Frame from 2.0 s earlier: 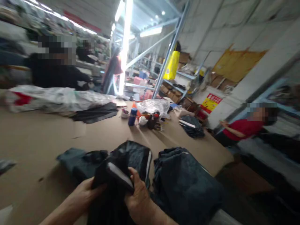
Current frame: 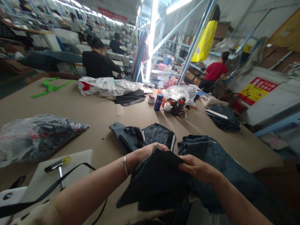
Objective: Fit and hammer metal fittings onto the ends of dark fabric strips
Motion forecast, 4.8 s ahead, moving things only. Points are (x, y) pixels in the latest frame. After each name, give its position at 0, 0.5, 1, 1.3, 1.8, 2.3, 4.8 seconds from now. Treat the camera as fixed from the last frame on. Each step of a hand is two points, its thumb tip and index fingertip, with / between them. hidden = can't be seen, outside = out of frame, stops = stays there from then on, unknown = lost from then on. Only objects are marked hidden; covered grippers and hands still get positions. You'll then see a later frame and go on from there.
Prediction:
dark fabric piece with pale strip: (155, 180) (218, 166) (218, 166) (218, 166) (218, 166) (218, 166) hidden
dark fabric piece with pale strip: (158, 136) (158, 136) (161, 140) (161, 139) (157, 138) (156, 146) hidden
left hand: (168, 160)/(166, 158) (147, 142)/(146, 143) (150, 154)/(150, 153) (156, 154)/(152, 156) (157, 150)/(160, 156) (146, 165)/(145, 165) unknown
right hand: (179, 164)/(173, 169) (226, 155)/(225, 149) (168, 149)/(171, 147) (166, 148)/(165, 148) (163, 145)/(159, 149) (175, 162)/(169, 151) unknown

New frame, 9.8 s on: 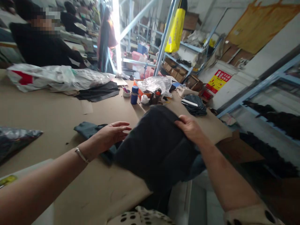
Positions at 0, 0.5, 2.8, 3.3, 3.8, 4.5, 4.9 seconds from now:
dark fabric piece with pale strip: (158, 147) (189, 145) (189, 145) (189, 145) hidden hidden hidden
dark fabric piece with pale strip: (152, 173) (151, 172) (106, 154) (99, 171) (173, 118) (177, 141) (178, 147)
dark fabric piece with pale strip: (96, 134) (96, 134) (96, 134) (96, 134) (96, 134) (110, 141) (109, 142)
left hand: (127, 132)/(129, 127) (129, 158)/(129, 157) (81, 153)/(86, 151) (96, 139)/(96, 141) unknown
right hand: (176, 124)/(176, 127) (147, 159)/(149, 155) unknown

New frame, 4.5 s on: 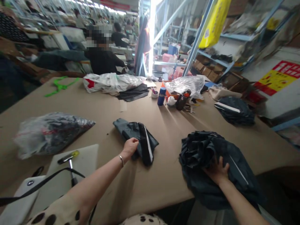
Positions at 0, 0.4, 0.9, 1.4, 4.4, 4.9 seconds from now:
dark fabric piece with pale strip: (206, 153) (214, 167) stops
dark fabric piece with pale strip: (137, 137) (136, 138) (135, 140) (128, 155) (139, 153) (131, 171)
left hand: (140, 141)/(139, 142) (146, 146)/(144, 146) (140, 147)/(139, 148) (135, 144)/(136, 131) (131, 158)/(135, 150) (133, 172)/(138, 161)
right hand: (203, 167)/(208, 159) (166, 151)/(164, 151) (146, 148)/(145, 149) (152, 139)/(144, 141) (152, 137)/(146, 139) unknown

